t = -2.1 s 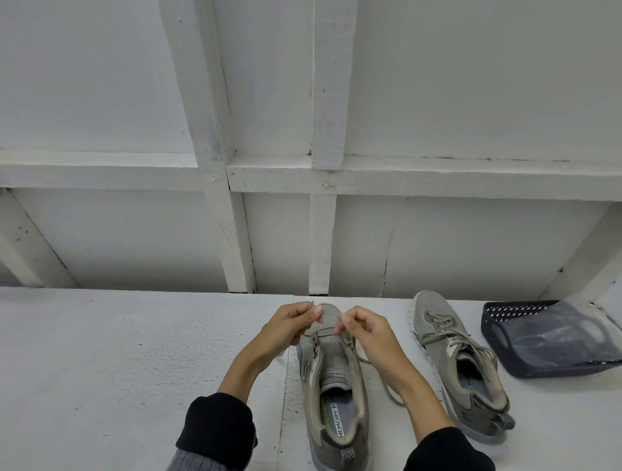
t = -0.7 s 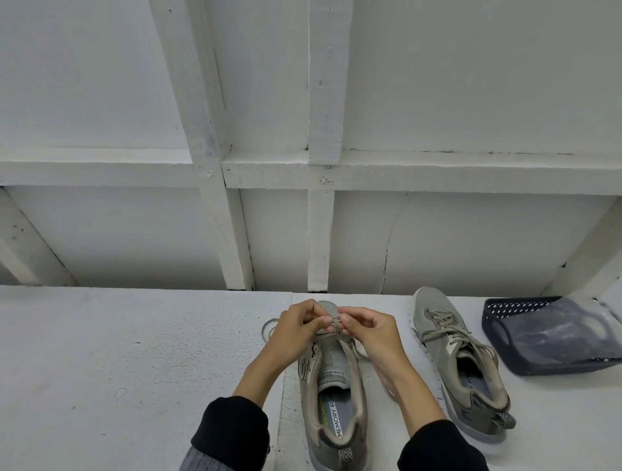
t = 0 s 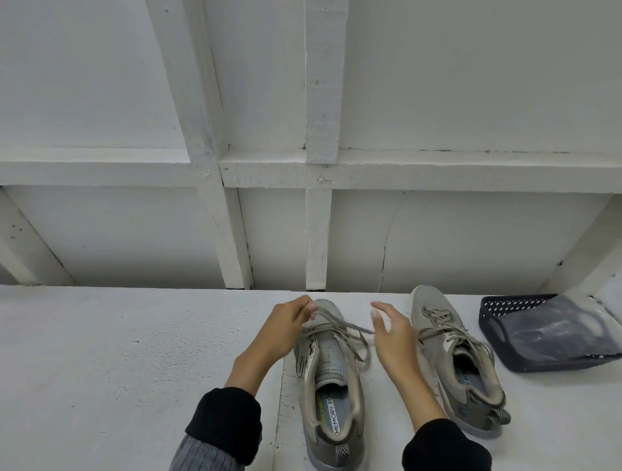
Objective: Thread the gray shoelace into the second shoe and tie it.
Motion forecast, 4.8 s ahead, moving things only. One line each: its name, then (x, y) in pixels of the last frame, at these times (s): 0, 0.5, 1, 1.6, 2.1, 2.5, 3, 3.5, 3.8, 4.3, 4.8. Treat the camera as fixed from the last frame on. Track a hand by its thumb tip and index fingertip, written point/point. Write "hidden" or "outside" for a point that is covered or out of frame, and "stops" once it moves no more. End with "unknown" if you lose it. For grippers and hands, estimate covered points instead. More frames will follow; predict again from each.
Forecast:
gray shoelace: (342, 326) (346, 310) (352, 302) (345, 289) (335, 277) (338, 275) (351, 276) (348, 282) (358, 316) (331, 324) (338, 305)
left hand: (317, 300)/(312, 321) (310, 299)/(308, 319) (324, 298)/(323, 317) (310, 304)/(323, 309) (313, 327)/(318, 326) (312, 321)/(315, 327) (317, 322)/(324, 326) (314, 320)/(321, 324) (312, 309)/(316, 323) (327, 301)/(318, 319) (282, 303)/(285, 299)
right hand: (374, 311)/(367, 304) (394, 304)/(387, 319) (390, 287)/(384, 311) (356, 274)/(355, 296) (344, 246)/(345, 271) (346, 245)/(347, 270) (364, 245)/(362, 265) (367, 254)/(363, 273) (390, 319)/(382, 328) (335, 301)/(333, 321) (375, 288)/(374, 305)

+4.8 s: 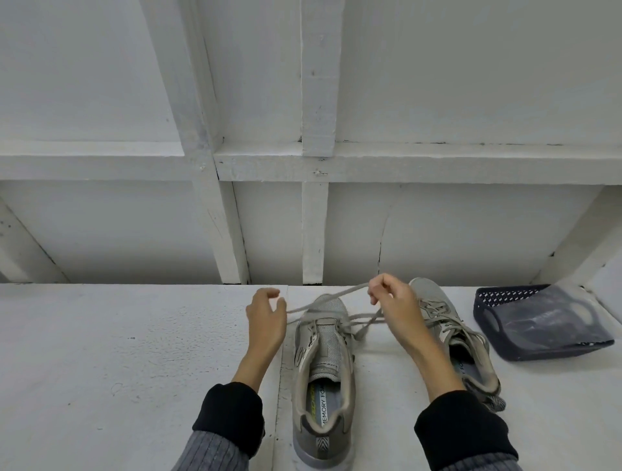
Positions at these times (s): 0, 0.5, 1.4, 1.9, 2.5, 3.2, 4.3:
gray sneaker: (324, 381) (324, 381) (324, 381) (324, 381) (307, 396) (303, 403) (301, 406)
gray shoelace: (335, 298) (349, 321) (326, 323) (326, 317) (318, 331) (320, 339) (315, 341)
left hand: (279, 297)/(282, 293) (336, 289)/(352, 300) (299, 290)/(308, 285) (315, 306)/(314, 318) (310, 327)/(309, 327) (308, 340)/(309, 349) (284, 341)/(293, 337)
right hand: (372, 281)/(372, 297) (350, 286)/(355, 304) (346, 301)/(344, 305) (339, 309)/(345, 308) (332, 340)/(320, 344) (329, 353)/(316, 342) (333, 348)/(330, 354)

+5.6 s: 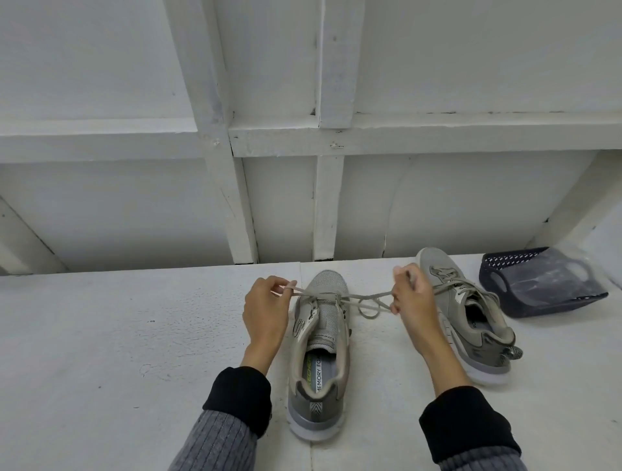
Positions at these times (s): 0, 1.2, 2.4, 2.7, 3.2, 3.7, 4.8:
gray shoelace: (340, 297) (352, 301) (361, 302) (349, 311) (367, 307) (370, 307) (324, 303)
left hand: (292, 279)/(291, 284) (313, 300)/(314, 295) (315, 302)/(313, 302) (323, 307)/(310, 303) (295, 308)/(298, 321) (302, 302)/(307, 311) (257, 291)/(262, 297)
right hand: (396, 265)/(396, 283) (354, 308)/(356, 317) (383, 309)/(379, 312) (350, 282)/(351, 278) (308, 303)/(314, 298) (305, 311)/(315, 306) (346, 316)/(346, 322)

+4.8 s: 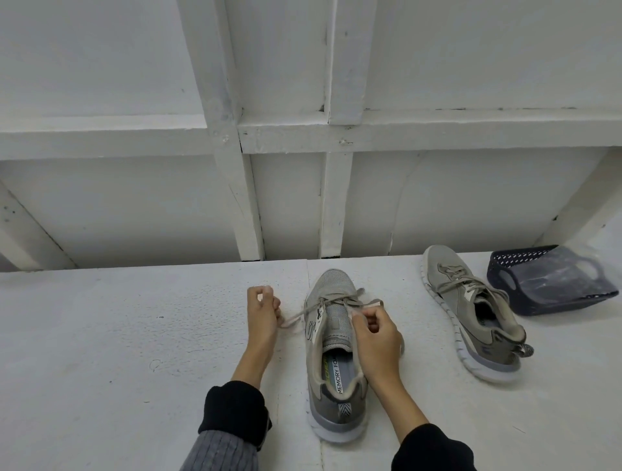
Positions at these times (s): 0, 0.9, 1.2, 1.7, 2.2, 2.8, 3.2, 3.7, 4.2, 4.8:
gray shoelace: (332, 300) (314, 300) (333, 300) (332, 300) (300, 308) (302, 307) (309, 305) (330, 298) (331, 298) (343, 299)
left hand: (265, 287)/(271, 294) (262, 306)/(260, 299) (313, 299)/(314, 307) (301, 300)/(305, 314) (218, 321)/(219, 311) (239, 323)/(244, 313) (257, 300)/(268, 291) (314, 299)/(317, 293) (316, 291)/(316, 286) (335, 303)/(339, 301)
right hand: (355, 312)/(355, 319) (351, 311)/(353, 315) (359, 292)/(350, 296) (358, 302)/(355, 307) (336, 295)/(339, 300) (356, 307)/(353, 314) (359, 308)/(354, 313) (360, 309)/(352, 307) (359, 310)/(352, 303) (360, 313)/(351, 309)

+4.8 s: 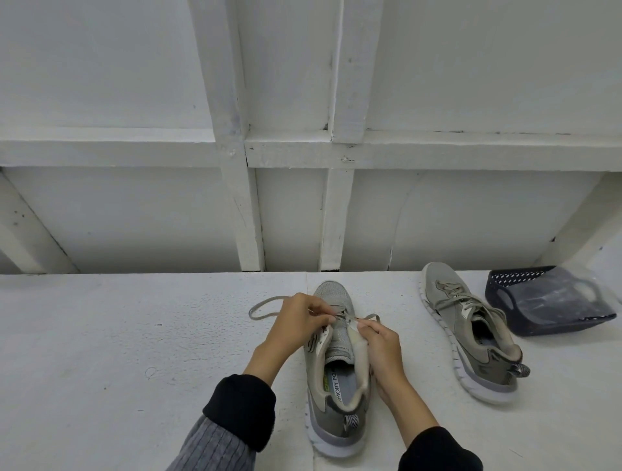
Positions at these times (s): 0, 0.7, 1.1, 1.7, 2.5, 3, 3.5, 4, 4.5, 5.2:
gray shoelace: (340, 313) (338, 314) (337, 313) (339, 312) (348, 313) (350, 315) (363, 319) (355, 316) (351, 318) (358, 320)
left hand: (333, 316)/(337, 314) (339, 315)/(336, 319) (340, 315)/(341, 319) (337, 318)/(338, 322) (342, 330)/(330, 310) (333, 336)/(310, 317) (323, 337)/(318, 313) (323, 335)/(322, 312) (317, 332)/(319, 318) (313, 317)/(320, 318)
right hand: (357, 327)/(348, 323) (357, 326)/(349, 324) (356, 324)/(348, 323) (357, 323)/(349, 322) (376, 272)/(373, 277) (388, 286)/(381, 302) (414, 336)/(418, 346) (365, 316)/(358, 307) (367, 333)/(360, 341) (382, 333)/(378, 336)

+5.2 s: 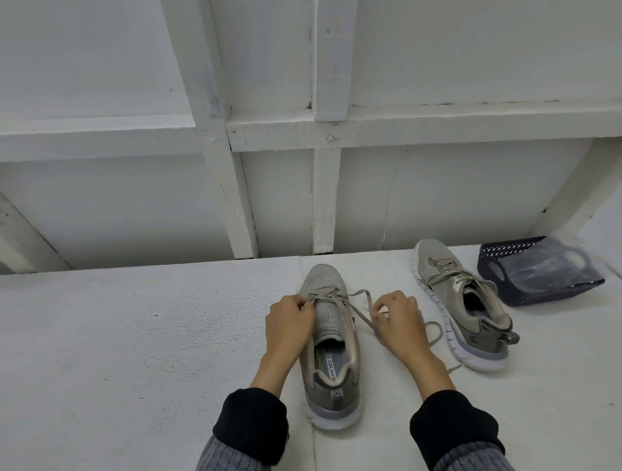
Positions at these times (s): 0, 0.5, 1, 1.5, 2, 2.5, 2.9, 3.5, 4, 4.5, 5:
gray shoelace: (352, 299) (317, 295) (310, 300) (309, 303) (327, 296) (326, 296) (314, 302) (326, 296) (323, 296) (300, 298) (326, 295)
left hand: (306, 299)/(313, 300) (300, 310)/(311, 309) (301, 301)/(312, 305) (241, 311)/(243, 315) (300, 296)/(299, 305) (308, 298)/(313, 298) (242, 317)/(242, 319) (290, 300)/(294, 307) (260, 294)/(264, 300) (196, 296)/(199, 298) (314, 284)/(318, 283)
right hand: (376, 311)/(372, 314) (323, 300)/(319, 306) (314, 299)/(311, 304) (324, 302)/(338, 300) (340, 309)/(348, 317) (340, 309)/(348, 316) (339, 307)/(347, 315) (351, 300)/(347, 305) (353, 296)/(349, 295) (333, 301)/(335, 301) (356, 303)/(352, 321)

